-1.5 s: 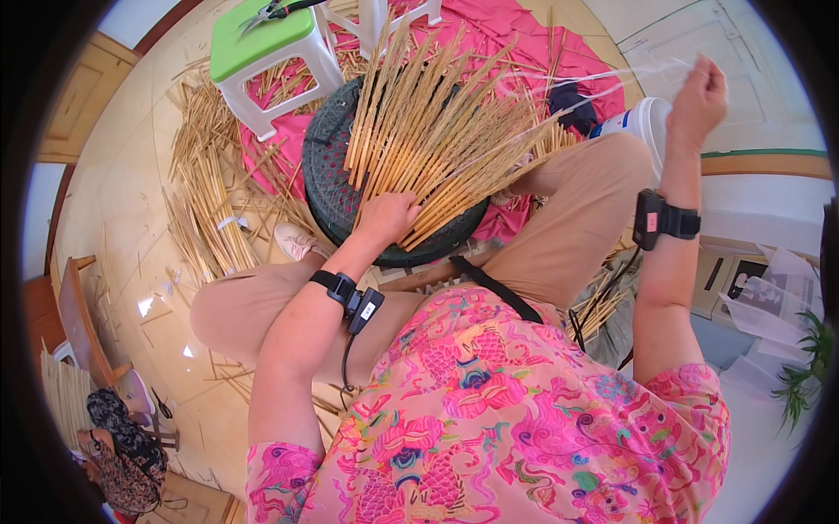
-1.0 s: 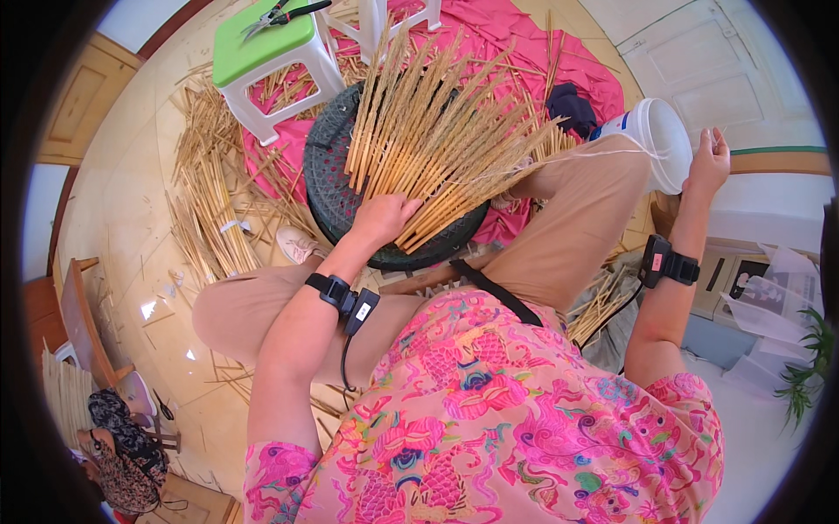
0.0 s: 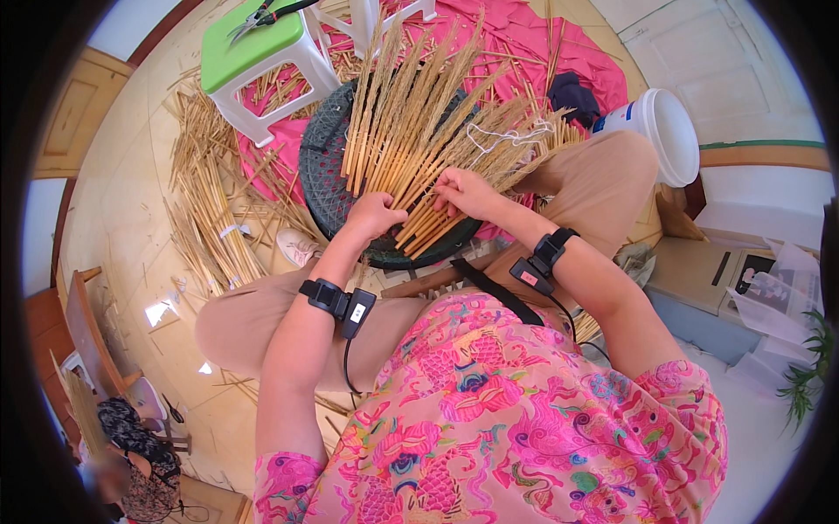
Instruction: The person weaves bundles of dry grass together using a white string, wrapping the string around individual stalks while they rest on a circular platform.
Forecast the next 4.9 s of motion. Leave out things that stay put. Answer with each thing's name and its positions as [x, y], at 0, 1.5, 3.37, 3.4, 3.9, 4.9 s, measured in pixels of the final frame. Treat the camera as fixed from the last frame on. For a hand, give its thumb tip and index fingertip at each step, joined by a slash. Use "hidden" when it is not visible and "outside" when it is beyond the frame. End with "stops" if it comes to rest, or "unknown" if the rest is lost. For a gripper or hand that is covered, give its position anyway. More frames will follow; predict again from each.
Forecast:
left hand: [404, 218]/[394, 218] [410, 210]/[384, 198] [401, 221]/[391, 213] stops
right hand: [438, 189]/[438, 193] [455, 193]/[455, 191] [449, 191]/[448, 191] [449, 191]/[448, 190] [443, 208]/[444, 209] [439, 203]/[441, 207]

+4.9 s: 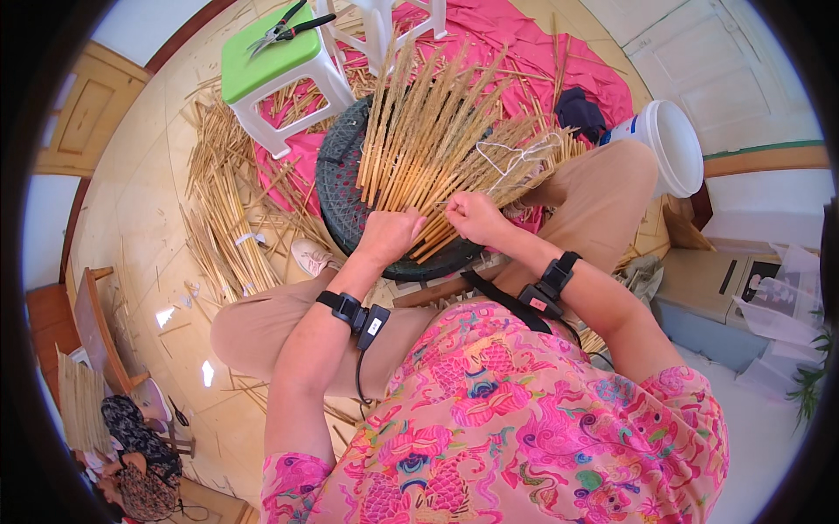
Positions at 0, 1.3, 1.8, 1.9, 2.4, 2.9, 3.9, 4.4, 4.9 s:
long white string: [510, 157] [515, 154] [533, 167] [533, 168] [531, 167] [526, 169] [484, 33] [581, 121] [528, 162]
right hand: [450, 215]/[451, 219] [408, 184]/[413, 183] [443, 202]/[449, 200] [441, 202]/[444, 202] [422, 196]/[425, 196] [427, 200]/[431, 199] outside unknown

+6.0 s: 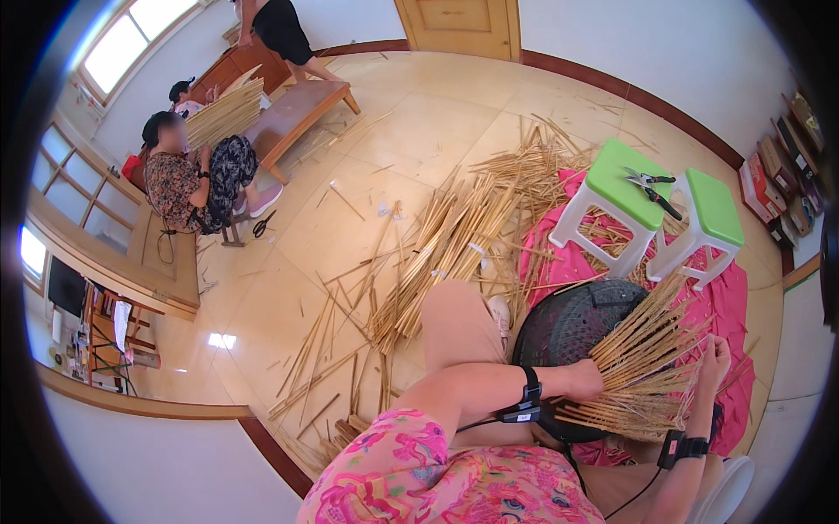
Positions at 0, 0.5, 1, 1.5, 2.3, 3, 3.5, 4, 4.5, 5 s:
long white string: [691, 383] [651, 402] [647, 400] [649, 401] [656, 400] [671, 396] [658, 400] [659, 399] [668, 403] [675, 405]
left hand: [594, 397]/[588, 391] [600, 403]/[601, 392] [597, 389]/[596, 383] [598, 385]/[594, 384] [603, 383]/[600, 376] [610, 388]/[608, 379] [602, 391]/[600, 382] stops
right hand: [712, 337]/[708, 341] [647, 408]/[645, 410] [650, 419]/[664, 416] [632, 415]/[646, 410] [633, 415]/[636, 412] [662, 408]/[672, 410] [649, 420]/[652, 424] [645, 404]/[641, 409] [654, 409]/[651, 412] [707, 424]/[702, 421]

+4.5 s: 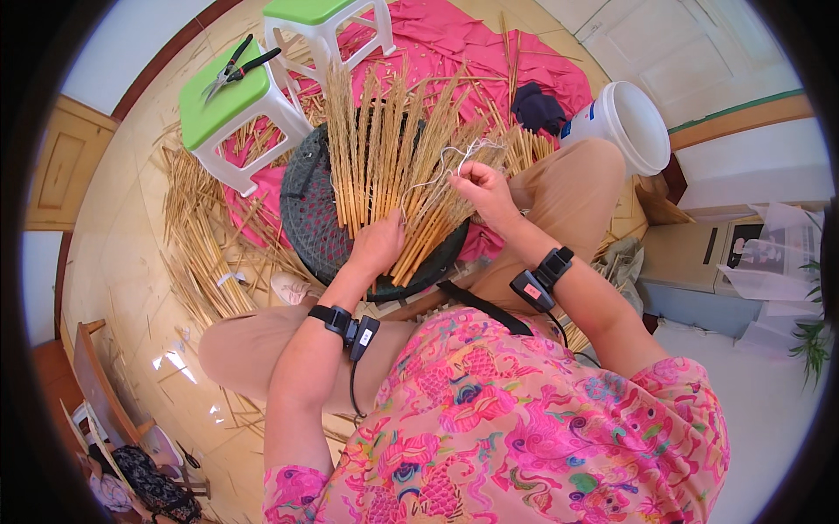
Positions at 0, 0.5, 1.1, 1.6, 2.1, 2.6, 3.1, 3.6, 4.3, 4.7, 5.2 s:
long white string: [459, 157] [465, 151] [454, 151] [441, 158] [426, 151] [439, 157] [446, 156] [442, 158] [449, 151] stops
left hand: [401, 227]/[395, 223] [402, 227]/[396, 224] [399, 228]/[391, 229] [413, 252]/[399, 250] [414, 245]/[399, 245] [415, 244]/[402, 244] [413, 240]/[402, 238] [413, 245]/[403, 240] [411, 246]/[400, 245] [415, 252]/[402, 248] [364, 219]/[335, 210]
right hand: [452, 179]/[455, 183] [521, 122]/[513, 125] [411, 219]/[413, 214] [382, 155]/[394, 160] [433, 157]/[442, 156] [439, 214]/[440, 210] [450, 180]/[456, 182] [428, 226]/[427, 218] [405, 218]/[409, 215] [392, 147]/[403, 150] [452, 185]/[459, 170]

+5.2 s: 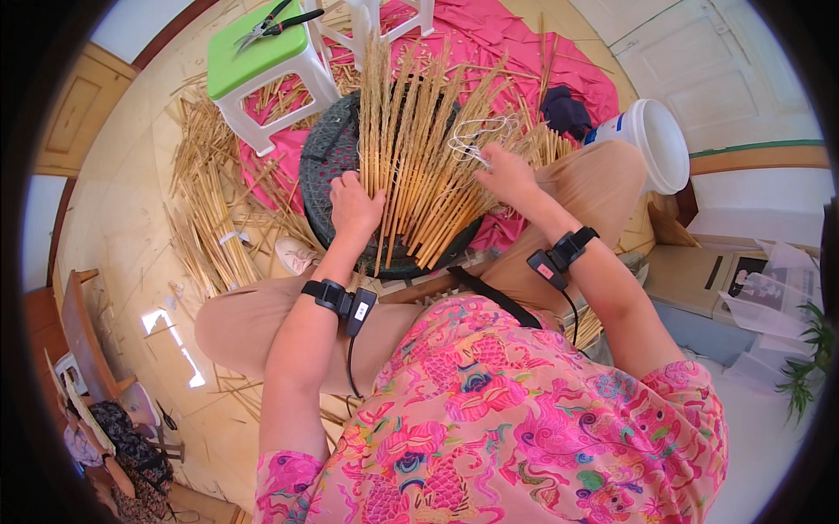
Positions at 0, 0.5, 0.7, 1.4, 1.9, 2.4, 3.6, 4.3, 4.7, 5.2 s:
fan-shaped woven bundle of dry grass stalks: [423, 160] [432, 164] [435, 165] [412, 156] [405, 160] [399, 168] stops
long white string: [476, 136] [469, 143] [468, 143] [469, 146] [464, 153] [435, 162] [471, 146] stops
left hand: [384, 191]/[355, 178] [393, 184]/[374, 181] [396, 184]/[386, 181] [341, 159]/[331, 157] [335, 172]/[313, 166] [371, 221]/[367, 220] [382, 212]/[373, 216] [378, 223]/[376, 220] [368, 223]/[366, 214] [371, 227]/[368, 221]
right hand: [478, 170]/[487, 157] [451, 205]/[448, 188] [451, 206]/[450, 190] [439, 208]/[437, 194] [476, 176]/[469, 169] [428, 144]/[418, 145] [414, 197]/[416, 200] stops

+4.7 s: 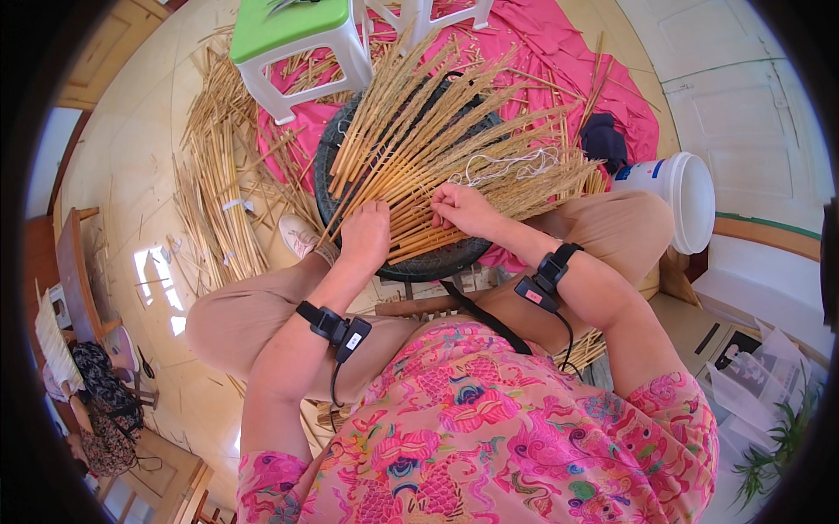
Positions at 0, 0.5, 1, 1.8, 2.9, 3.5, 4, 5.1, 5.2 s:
left hand: [380, 223]/[380, 213] [382, 228]/[380, 222] [401, 213]/[387, 214] [403, 214]/[388, 215] stops
right hand: [434, 206]/[432, 210] [433, 206]/[432, 209] [431, 212]/[432, 215] [430, 223]/[431, 226] [425, 217]/[426, 222] [426, 214]/[429, 217] [424, 213]/[428, 215] [409, 191]/[417, 192] [403, 189]/[410, 190]

